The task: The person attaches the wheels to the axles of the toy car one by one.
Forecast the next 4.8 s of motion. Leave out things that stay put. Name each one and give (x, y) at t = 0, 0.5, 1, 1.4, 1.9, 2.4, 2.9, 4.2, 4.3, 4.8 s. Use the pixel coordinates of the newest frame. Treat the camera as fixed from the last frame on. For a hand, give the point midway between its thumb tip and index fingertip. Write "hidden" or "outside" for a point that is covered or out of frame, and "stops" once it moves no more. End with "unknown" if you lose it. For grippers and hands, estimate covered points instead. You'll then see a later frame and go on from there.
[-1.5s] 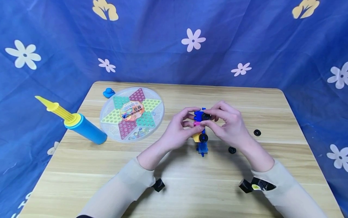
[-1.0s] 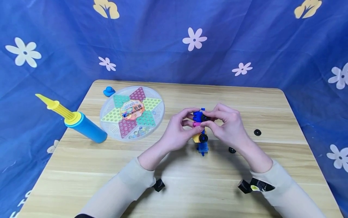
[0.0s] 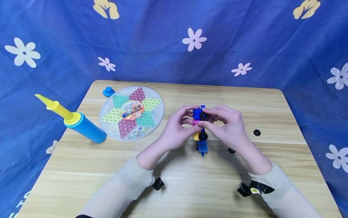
yellow, pink and dark blue block car: (199, 124) (199, 125) (198, 125) (197, 125) (199, 122) (205, 115) (209, 104) (205, 102) stops
left hand: (192, 117) (193, 119) (194, 122) (191, 123) (190, 120) (190, 116) (193, 103) (188, 97) (188, 97) (193, 109)
right hand: (193, 118) (196, 117) (191, 123) (192, 126) (200, 124) (205, 117) (207, 104) (204, 99) (206, 99) (215, 104)

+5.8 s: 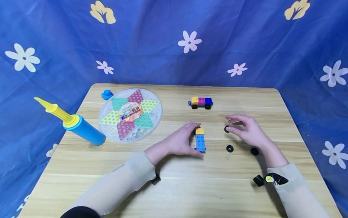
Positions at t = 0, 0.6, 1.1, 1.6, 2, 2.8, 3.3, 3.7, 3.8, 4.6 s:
light blue and yellow block car: (200, 140) (200, 139) (199, 137) (200, 133) (198, 129) stops
black toy wheel: (227, 129) (227, 129) (227, 128) (224, 126) (218, 129) (208, 136) stops
left hand: (193, 139) (192, 139) (191, 137) (193, 133) (192, 130) stops
right hand: (218, 124) (217, 129) (217, 129) (214, 128) (208, 132) (199, 139) stops

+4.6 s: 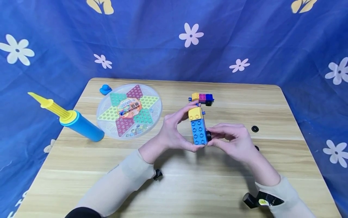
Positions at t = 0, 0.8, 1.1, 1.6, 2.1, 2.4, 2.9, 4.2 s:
light blue and yellow block car: (198, 126) (202, 126) (204, 122) (204, 120) (201, 118) (197, 118) (194, 118) (195, 120)
black toy wheel: (209, 136) (212, 139) (211, 136) (209, 134) (205, 131) (201, 130) (199, 131) (199, 133)
black toy wheel: (231, 146) (231, 146) (231, 146) (231, 146) (231, 146) (231, 146) (231, 146) (232, 134)
left hand: (191, 126) (194, 127) (195, 123) (198, 113) (194, 110) (190, 110) (188, 110) (188, 113)
right hand: (199, 138) (202, 141) (202, 138) (199, 137) (201, 132) (211, 126) (219, 127) (222, 137)

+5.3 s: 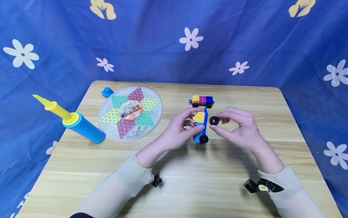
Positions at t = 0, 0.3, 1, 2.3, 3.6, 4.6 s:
black toy wheel: (214, 121) (210, 120) (206, 119) (205, 121) (205, 119) (203, 123)
right hand: (205, 124) (200, 122) (197, 121) (195, 121) (196, 120) (196, 125)

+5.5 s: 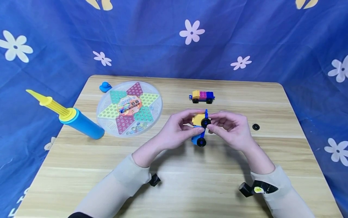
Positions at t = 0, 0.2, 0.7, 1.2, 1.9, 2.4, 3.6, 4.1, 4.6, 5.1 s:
light blue and yellow block car: (200, 128) (200, 127) (199, 126) (199, 125) (198, 124) (201, 120) (193, 117) (189, 117) stops
black toy wheel: (201, 142) (201, 142) (200, 141) hidden hidden hidden (197, 106) (195, 106) stops
black toy wheel: (206, 123) (206, 124) (205, 125) hidden hidden hidden (201, 124) (195, 123) stops
left hand: (195, 121) (195, 121) (194, 120) (194, 127) (189, 122) (186, 112) (184, 108) (181, 107) stops
right hand: (200, 123) (200, 125) (201, 123) (195, 124) (192, 128) (197, 129) (203, 128) (223, 119) (241, 130) (246, 150)

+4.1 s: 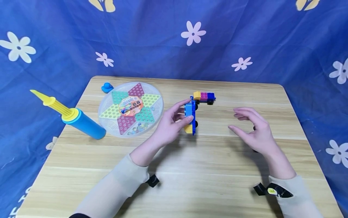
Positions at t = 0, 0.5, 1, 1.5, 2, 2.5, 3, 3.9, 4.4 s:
light blue and yellow block car: (190, 117) (188, 117) (188, 117) (189, 118) (194, 119) (197, 120) (198, 120) stops
black toy wheel: (196, 107) (194, 106) (194, 106) (196, 107) (200, 108) (203, 108) (205, 109) hidden hidden
black toy wheel: (196, 124) (195, 123) (195, 124) (196, 125) (200, 127) (203, 128) hidden hidden hidden
black toy wheel: (256, 150) (256, 150) (256, 150) (258, 148) (247, 136) (221, 135) (209, 136) (205, 132) (204, 131)
left hand: (182, 108) (179, 107) (180, 108) (180, 109) (186, 111) (189, 111) stops
right hand: (224, 120) (242, 131) (247, 151) (246, 147) (232, 135) (205, 134) (194, 135) (191, 133) (191, 131)

